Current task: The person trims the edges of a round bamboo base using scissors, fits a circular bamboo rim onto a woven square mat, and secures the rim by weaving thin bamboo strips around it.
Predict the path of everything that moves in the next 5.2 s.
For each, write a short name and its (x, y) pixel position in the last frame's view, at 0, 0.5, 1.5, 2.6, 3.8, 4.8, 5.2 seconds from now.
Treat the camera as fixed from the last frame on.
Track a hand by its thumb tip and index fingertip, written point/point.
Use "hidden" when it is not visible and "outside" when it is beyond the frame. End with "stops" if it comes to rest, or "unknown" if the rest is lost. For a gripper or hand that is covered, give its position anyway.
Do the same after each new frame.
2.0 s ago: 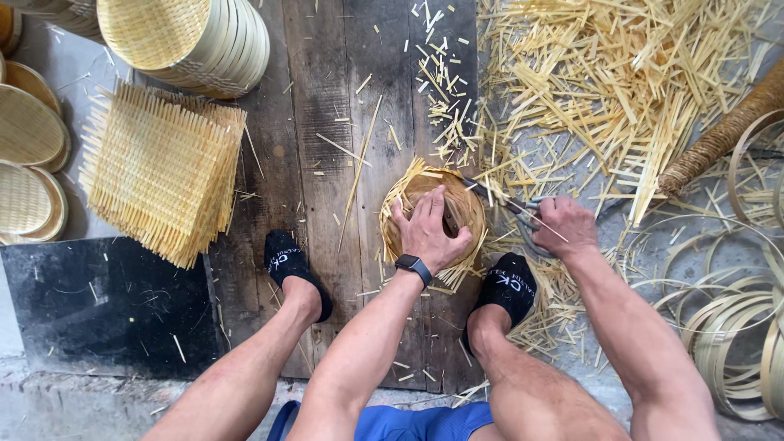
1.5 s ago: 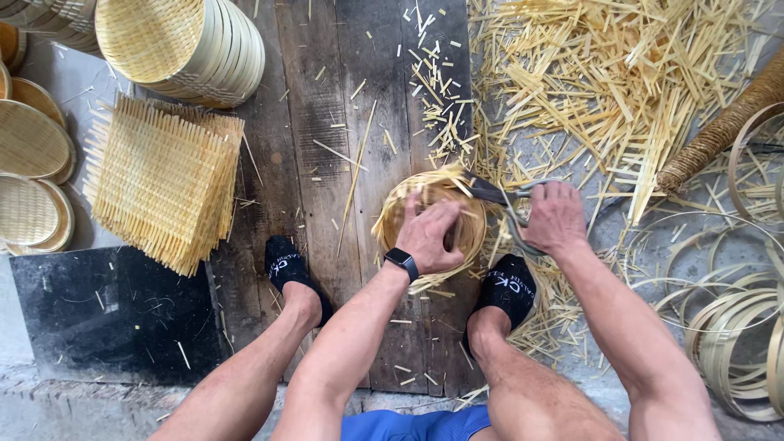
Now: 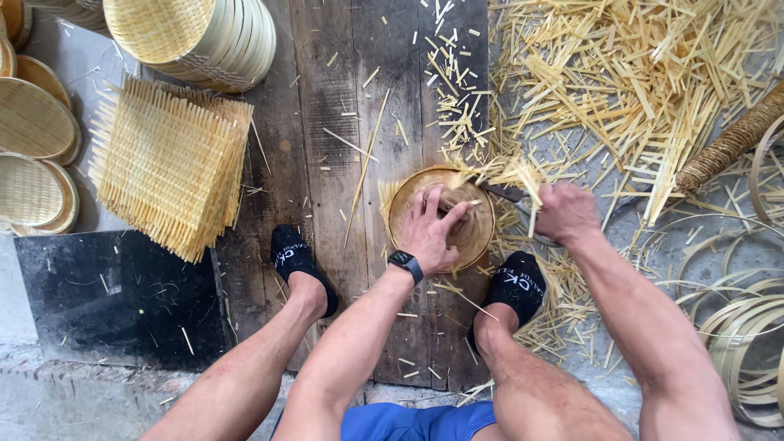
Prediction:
large metal scissors: (519, 197) (526, 198) (512, 197) (497, 201) (586, 194) stops
round woven bamboo tray: (441, 220) (440, 215) (445, 220) (439, 230) (455, 242) (448, 215) (442, 210)
round wooden mold with legs: (445, 220) (443, 216) (449, 221) (445, 231) (454, 240) (454, 206) (454, 207)
left hand: (452, 250)/(465, 200) (471, 243)/(457, 182) (461, 246)/(474, 219) (454, 260)/(468, 211) (468, 187)/(459, 184) (423, 239)/(429, 234) (419, 235)/(422, 231)
right hand: (539, 199)/(554, 200) (543, 205)/(556, 202) (528, 212)/(555, 195) (517, 222)/(546, 202) (497, 221)/(500, 223) (487, 240)/(480, 242) (488, 232)/(494, 228)

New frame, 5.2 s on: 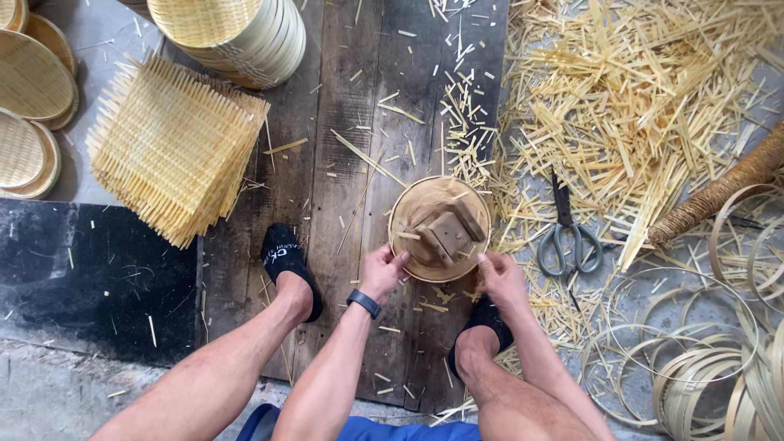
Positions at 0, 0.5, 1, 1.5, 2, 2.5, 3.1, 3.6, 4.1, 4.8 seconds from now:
round woven bamboo tray: (440, 229) (468, 227) (470, 225) (472, 224) (448, 221) (411, 115) outside outside hidden hidden
round wooden mold with legs: (443, 232) (466, 252) (466, 250) (470, 246) (472, 247) (527, 259) (435, 225) (440, 224) (440, 224) hidden
square woven bamboo mat: (169, 147) (169, 147) (169, 147) (169, 147) (169, 147) (169, 147) (169, 147) (179, 144) (184, 158) (439, 230)
left hand: (409, 252)/(411, 249) (461, 220)/(458, 203) (454, 219)/(459, 203) (439, 233)/(439, 217) (410, 212)/(419, 214) (374, 179)/(381, 172) (384, 204)/(375, 185) (219, 197)/(207, 181) (186, 213)/(176, 193) (386, 272)/(413, 262)
right hand: (475, 258)/(479, 256) (436, 280)/(490, 226) (439, 281)/(491, 226) (441, 272)/(498, 228) (456, 278)/(500, 229) (522, 282)/(562, 246) (478, 250)/(469, 257) (488, 268)/(483, 267) (483, 260)/(478, 261) (525, 235)/(498, 234)

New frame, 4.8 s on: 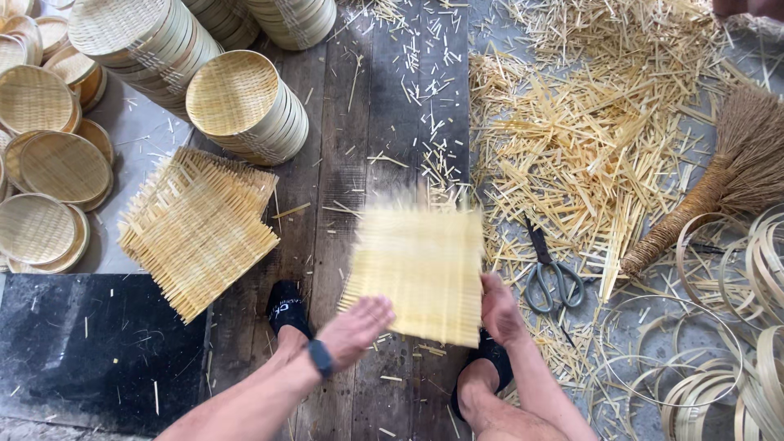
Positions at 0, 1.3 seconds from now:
left hand: (373, 321)/(396, 307) (378, 263)/(352, 240)
right hand: (491, 276)/(470, 279) (462, 274)/(467, 274)

